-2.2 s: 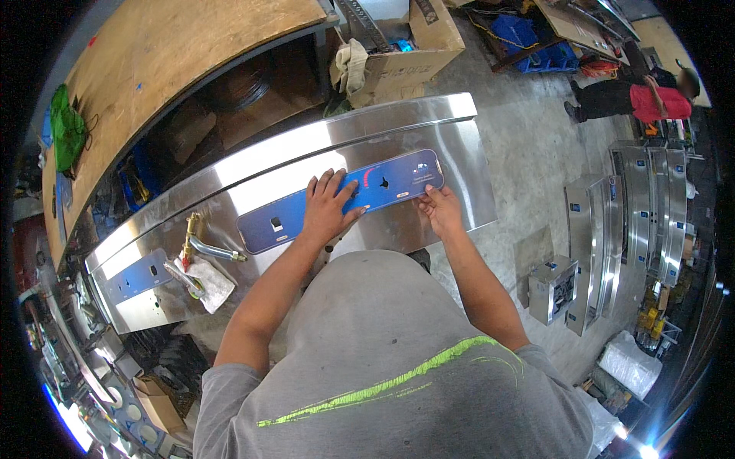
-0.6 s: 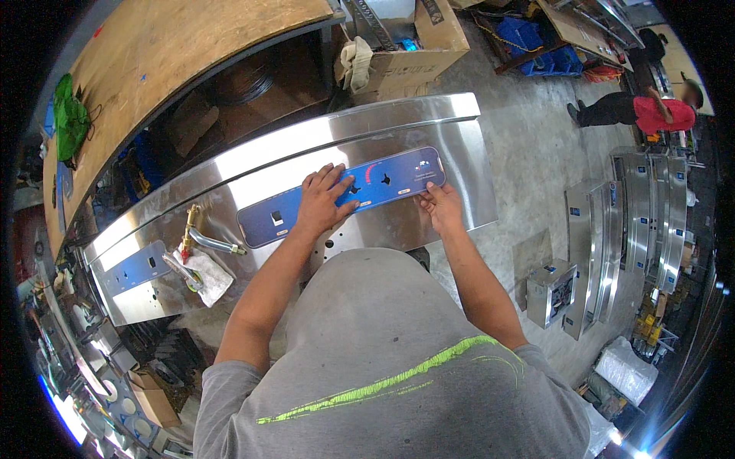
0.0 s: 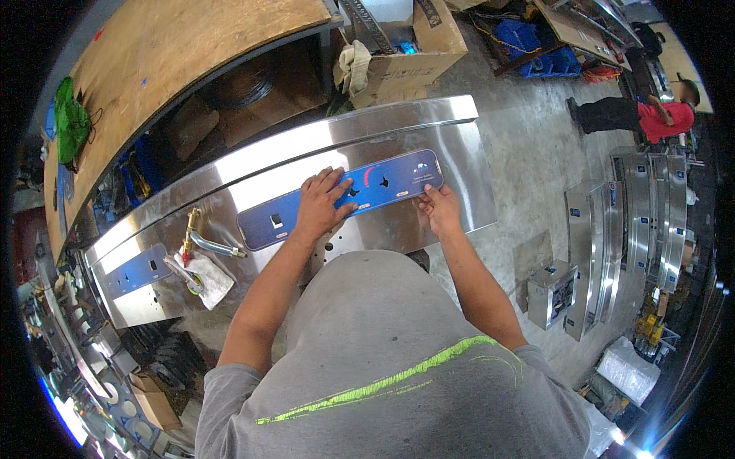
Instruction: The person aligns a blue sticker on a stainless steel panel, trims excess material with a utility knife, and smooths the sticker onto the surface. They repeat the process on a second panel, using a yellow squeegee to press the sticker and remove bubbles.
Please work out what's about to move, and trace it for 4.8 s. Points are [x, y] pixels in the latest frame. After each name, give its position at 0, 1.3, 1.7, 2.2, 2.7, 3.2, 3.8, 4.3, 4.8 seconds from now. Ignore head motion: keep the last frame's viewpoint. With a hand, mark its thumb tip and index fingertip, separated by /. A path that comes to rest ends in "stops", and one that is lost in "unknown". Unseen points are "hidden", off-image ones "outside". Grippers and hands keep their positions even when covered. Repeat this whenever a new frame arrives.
left hand: [354, 208]/[349, 180] [354, 208]/[347, 180] [355, 208]/[347, 180] [356, 208]/[347, 180] [354, 207]/[349, 178] [357, 201]/[375, 179] stops

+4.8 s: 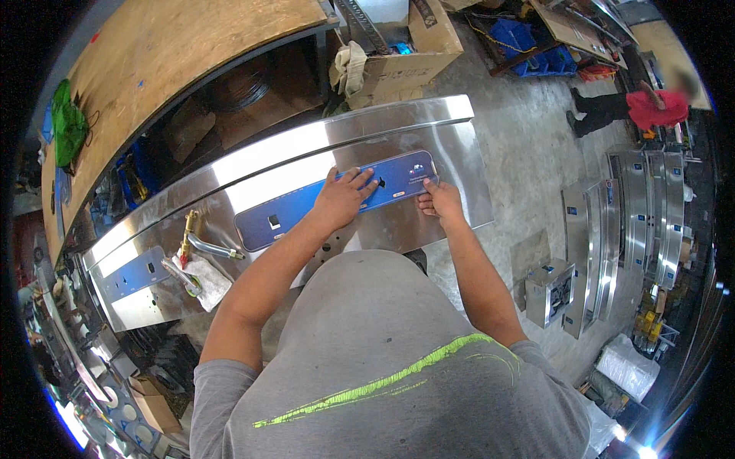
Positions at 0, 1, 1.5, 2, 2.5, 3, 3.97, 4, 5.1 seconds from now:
left hand: [358, 200]/[374, 183] [352, 200]/[377, 185] [350, 203]/[377, 185] [351, 205]/[376, 186] [356, 204]/[375, 187] [308, 227]/[295, 200] [278, 234]/[253, 209] [278, 234]/[253, 209] [273, 230]/[247, 207]
right hand: [425, 180]/[426, 191] [424, 184]/[440, 184] [402, 191]/[413, 167] [389, 184]/[410, 157] stops

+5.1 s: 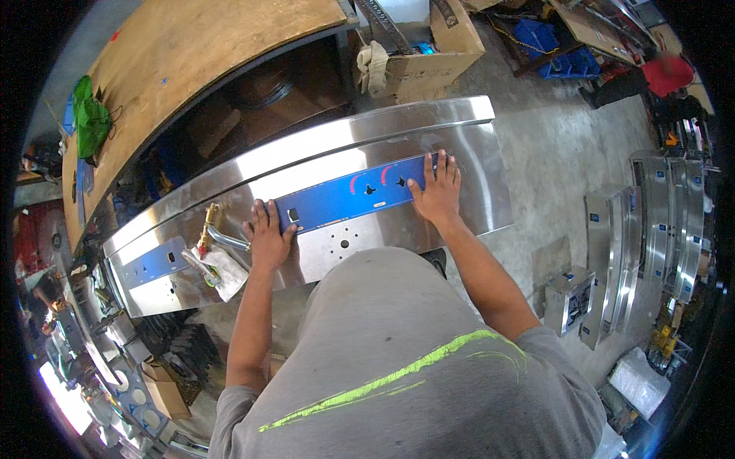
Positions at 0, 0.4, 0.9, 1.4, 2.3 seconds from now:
right hand: [410, 181]/[430, 155] [432, 170]/[447, 146] [444, 163]/[439, 149] [440, 159]/[438, 149] [441, 161]/[441, 155]

